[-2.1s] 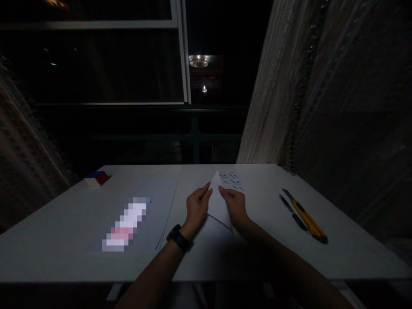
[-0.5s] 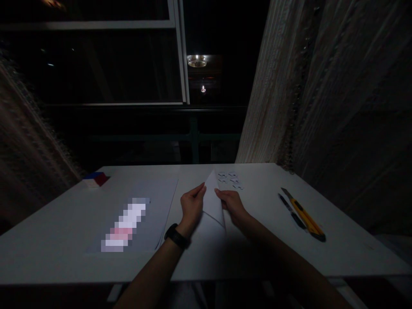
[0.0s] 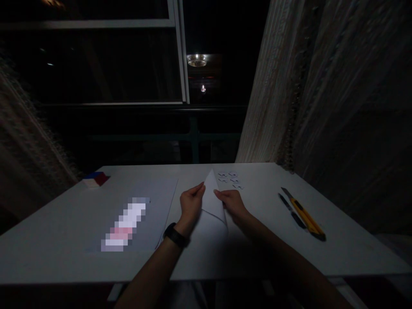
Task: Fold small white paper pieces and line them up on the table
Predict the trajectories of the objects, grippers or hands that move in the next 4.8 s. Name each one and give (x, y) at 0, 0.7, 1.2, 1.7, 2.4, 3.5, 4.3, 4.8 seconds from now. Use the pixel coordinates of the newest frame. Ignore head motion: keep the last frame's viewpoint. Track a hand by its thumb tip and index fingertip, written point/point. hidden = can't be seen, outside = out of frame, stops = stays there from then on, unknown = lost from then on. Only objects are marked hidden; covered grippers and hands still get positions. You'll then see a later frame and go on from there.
white folded paper piece: (213, 201) (211, 199) (208, 198) (204, 198) (203, 203) (213, 220) stops
left hand: (205, 188)/(203, 183) (203, 186)/(201, 181) (200, 185)/(197, 181) (194, 184)/(192, 180) (191, 183)/(188, 179) (216, 199)/(216, 195) (216, 200)/(216, 196) (216, 198)/(214, 192)
right hand: (215, 192)/(214, 200) (215, 194)/(217, 202) (214, 195)/(220, 206) (214, 197)/(222, 207) (214, 201)/(221, 208) (222, 188)/(230, 193) (234, 176)/(230, 188) (221, 187)/(224, 194)

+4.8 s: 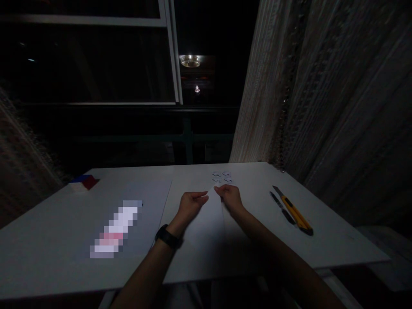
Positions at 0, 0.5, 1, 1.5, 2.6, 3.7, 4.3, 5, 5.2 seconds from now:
white folded paper piece: (209, 219) (209, 216) (209, 215) (209, 211) (201, 213) (204, 211) (214, 224) (210, 217) (210, 216)
left hand: (210, 198)/(208, 193) (208, 196)/(208, 191) (209, 196)/(209, 206) (207, 193)/(207, 200) (196, 186)/(196, 190) (201, 189)/(202, 194) (203, 195)/(200, 197) (205, 194)/(205, 194) (208, 197)/(209, 196)
right hand: (215, 187)/(218, 194) (212, 190)/(215, 199) (211, 192)/(215, 199) (210, 191)/(213, 199) (204, 203)/(208, 210) (221, 196)/(219, 198) (215, 212)/(220, 213) (215, 205)/(217, 208) (215, 205)/(215, 207)

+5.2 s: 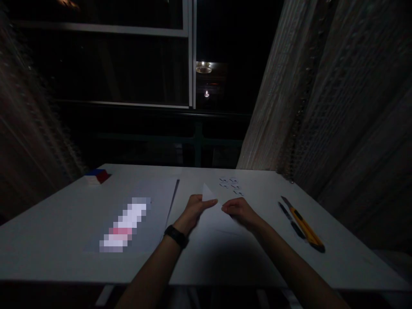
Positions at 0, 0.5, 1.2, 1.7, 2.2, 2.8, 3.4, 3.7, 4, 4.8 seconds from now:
white folded paper piece: (218, 221) (212, 218) (240, 233) (236, 236) (255, 233) (245, 237) (244, 234) (230, 196) (217, 193) (217, 199)
left hand: (217, 201)/(216, 201) (210, 195)/(208, 195) (213, 197)/(215, 196) (225, 223)/(221, 227) (222, 226)/(223, 228) (227, 220)/(225, 221) (220, 218)/(218, 220) (213, 198)/(211, 199) (207, 191)/(207, 190) (205, 192)/(205, 192)
right hand: (223, 210)/(222, 212) (239, 225)/(238, 228) (236, 216)/(234, 216) (231, 221)/(226, 221) (248, 213)/(246, 214) (242, 218)/(238, 218) (260, 217)/(257, 217) (264, 184)/(257, 183) (230, 187)/(237, 183) (232, 202)/(233, 180)

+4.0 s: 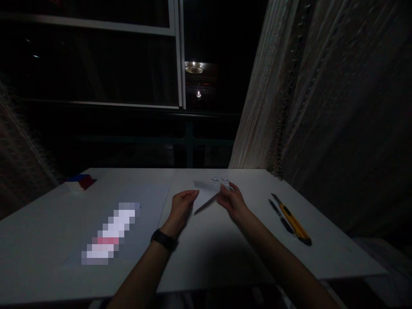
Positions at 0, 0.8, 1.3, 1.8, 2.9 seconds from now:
white folded paper piece: (209, 194) (209, 200) (215, 208) (215, 207) (216, 211)
left hand: (199, 193)/(199, 192) (197, 193)/(197, 193) (201, 197)/(201, 197) (202, 202)/(201, 204) (199, 199)/(201, 196)
right hand: (222, 187)/(229, 183) (224, 202)/(225, 180) (219, 205)/(215, 195) (221, 205)/(216, 197) (219, 206)/(213, 200)

